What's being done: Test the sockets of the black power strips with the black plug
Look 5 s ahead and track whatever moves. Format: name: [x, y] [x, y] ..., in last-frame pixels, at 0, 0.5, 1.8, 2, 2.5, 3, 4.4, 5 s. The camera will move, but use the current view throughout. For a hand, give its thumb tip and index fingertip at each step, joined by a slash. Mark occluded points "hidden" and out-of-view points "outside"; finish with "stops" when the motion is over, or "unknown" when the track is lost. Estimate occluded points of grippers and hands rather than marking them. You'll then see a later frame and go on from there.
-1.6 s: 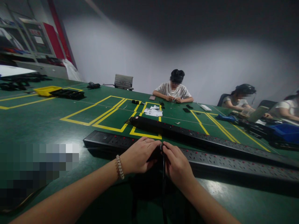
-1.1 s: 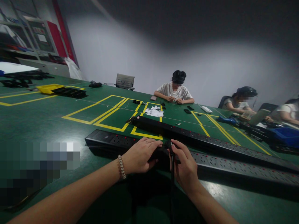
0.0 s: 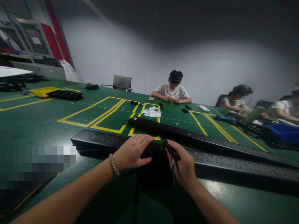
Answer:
black plug with cable: [166, 146] [163, 145] [160, 147] [160, 147] [159, 149] [173, 142] [161, 146] [158, 148]
long black power strip: [198, 164] [198, 163] [199, 164] [199, 164] [199, 164] [199, 164] [191, 163] [190, 163]
left hand: [151, 158]/[155, 140] [154, 160]/[159, 144] [153, 159]/[160, 144] [152, 159]/[160, 144] [152, 160]/[160, 144] [156, 160]/[158, 139] [152, 160]/[157, 143] [151, 159]/[157, 144]
right hand: [169, 151]/[167, 144] [168, 151]/[163, 146] [164, 154]/[158, 148] [164, 155]/[158, 147] [164, 158]/[158, 153] [176, 149]/[175, 145] [164, 153]/[159, 147] [163, 156]/[155, 151]

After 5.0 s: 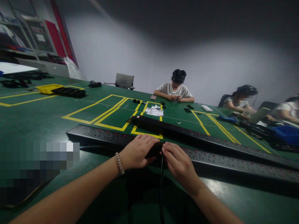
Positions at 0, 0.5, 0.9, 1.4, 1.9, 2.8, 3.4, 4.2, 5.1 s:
black plug with cable: [162, 147] [162, 147] [162, 147] [163, 147] [170, 143] [169, 145] [162, 144] [160, 145] [159, 146]
long black power strip: [194, 162] [194, 162] [194, 162] [194, 162] [194, 162] [189, 160] [185, 160] stops
left hand: [154, 157]/[160, 143] [153, 157]/[162, 143] [154, 157]/[162, 143] [153, 158]/[164, 143] [158, 156]/[162, 140] [146, 152]/[152, 134] [151, 154]/[159, 140] [151, 156]/[160, 141] [151, 156]/[161, 143]
right hand: [167, 154]/[159, 150] [167, 155]/[160, 150] [166, 155]/[160, 151] [167, 155]/[161, 151] [175, 152]/[171, 148] [174, 153]/[170, 146] [168, 154]/[161, 147] [165, 154]/[158, 147] [162, 155]/[157, 149]

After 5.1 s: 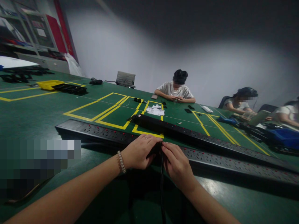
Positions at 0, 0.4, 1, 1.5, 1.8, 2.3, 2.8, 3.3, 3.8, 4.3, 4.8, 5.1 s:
black plug with cable: [162, 146] [161, 146] [170, 141] [174, 143] [171, 144] [164, 144] [162, 144] [160, 146] [160, 146] [160, 146] [161, 147] [162, 144]
long black power strip: [188, 161] [188, 161] [188, 161] [188, 159] [184, 159] stops
left hand: [153, 155]/[163, 142] [153, 155]/[163, 140] [155, 154]/[162, 139] [156, 157]/[158, 136] [148, 154]/[152, 134] [156, 156]/[161, 139] [156, 157]/[162, 140] [155, 155]/[162, 141] [155, 155]/[162, 141] [154, 154]/[162, 138] stops
right hand: [165, 154]/[159, 148] [165, 155]/[159, 148] [173, 152]/[170, 147] [177, 150]/[176, 144] [176, 151]/[174, 145] [170, 152]/[165, 145] [166, 153]/[160, 145] [165, 154]/[158, 148] [164, 155]/[158, 148] [164, 156]/[158, 149] [166, 156]/[160, 149] [168, 155]/[164, 149]

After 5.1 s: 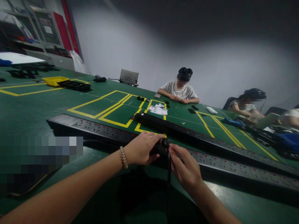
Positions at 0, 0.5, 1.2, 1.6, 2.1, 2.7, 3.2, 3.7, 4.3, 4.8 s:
black plug with cable: [166, 144] [178, 144] [172, 146] [167, 144] [164, 145] [161, 146] [162, 147] [162, 147] [160, 146] [171, 138]
long black power strip: [184, 159] [185, 160] [180, 158] stops
right hand: [173, 156]/[168, 150] [182, 152]/[181, 145] [177, 154]/[175, 146] [172, 153]/[168, 145] [168, 154]/[163, 145] [167, 155]/[160, 148] [165, 157]/[159, 148] [168, 156]/[162, 147] [163, 154]/[160, 144] [175, 144]/[175, 143]

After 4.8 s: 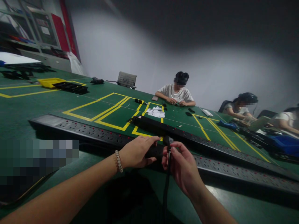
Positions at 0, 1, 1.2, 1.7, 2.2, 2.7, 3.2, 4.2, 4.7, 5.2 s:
black plug with cable: [167, 141] [167, 150] [165, 150] [162, 147] [161, 145] [159, 147] [159, 147] [159, 148] [173, 139] [173, 143]
long black power strip: [175, 159] [171, 159] [170, 158] [171, 157] [171, 157] [171, 158] [171, 159] [170, 157] [170, 157] [165, 156]
left hand: [154, 159]/[161, 140] [148, 156]/[148, 142] [148, 157]/[148, 142] [146, 156]/[148, 142] [147, 157]/[149, 142] [147, 157]/[148, 142] [150, 158]/[156, 145] [148, 157]/[156, 144] [150, 158]/[156, 144] [145, 156]/[151, 137]
right hand: [171, 148]/[171, 146] [172, 161]/[166, 147] [168, 157]/[163, 148] [163, 151]/[160, 143] [161, 151]/[159, 144] [161, 152]/[159, 147] [161, 153]/[157, 147] [158, 150]/[160, 149] [167, 138]/[168, 135] [170, 143]/[168, 141]

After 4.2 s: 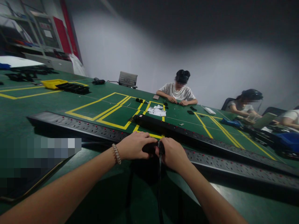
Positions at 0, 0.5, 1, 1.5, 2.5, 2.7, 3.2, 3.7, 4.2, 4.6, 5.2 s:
black plug with cable: [160, 146] [173, 136] [174, 140] [166, 146] [161, 149] [161, 148] [161, 149] [162, 149] [173, 142] [178, 142] [166, 145]
long black power strip: [171, 154] [171, 154] [166, 153] [162, 153] [163, 154] [163, 154] [163, 154] [163, 155] [164, 155] [164, 153] [156, 151]
left hand: [149, 155]/[156, 142] [151, 155]/[157, 142] [146, 154]/[152, 135] [150, 157]/[155, 140] [155, 157]/[158, 144] [155, 157]/[158, 145] [155, 157]/[156, 149] [154, 158]/[158, 147] [156, 160]/[158, 146] [154, 159]/[160, 140] [150, 156]/[156, 139]
right hand: [159, 148]/[161, 147] [168, 136]/[169, 132] [171, 140]/[169, 138] [162, 146]/[161, 145] [160, 149]/[160, 144] [160, 149]/[161, 145] [160, 148]/[164, 146] [160, 147]/[166, 148] [167, 136]/[172, 142] [172, 136]/[174, 144] [162, 141]/[167, 145]

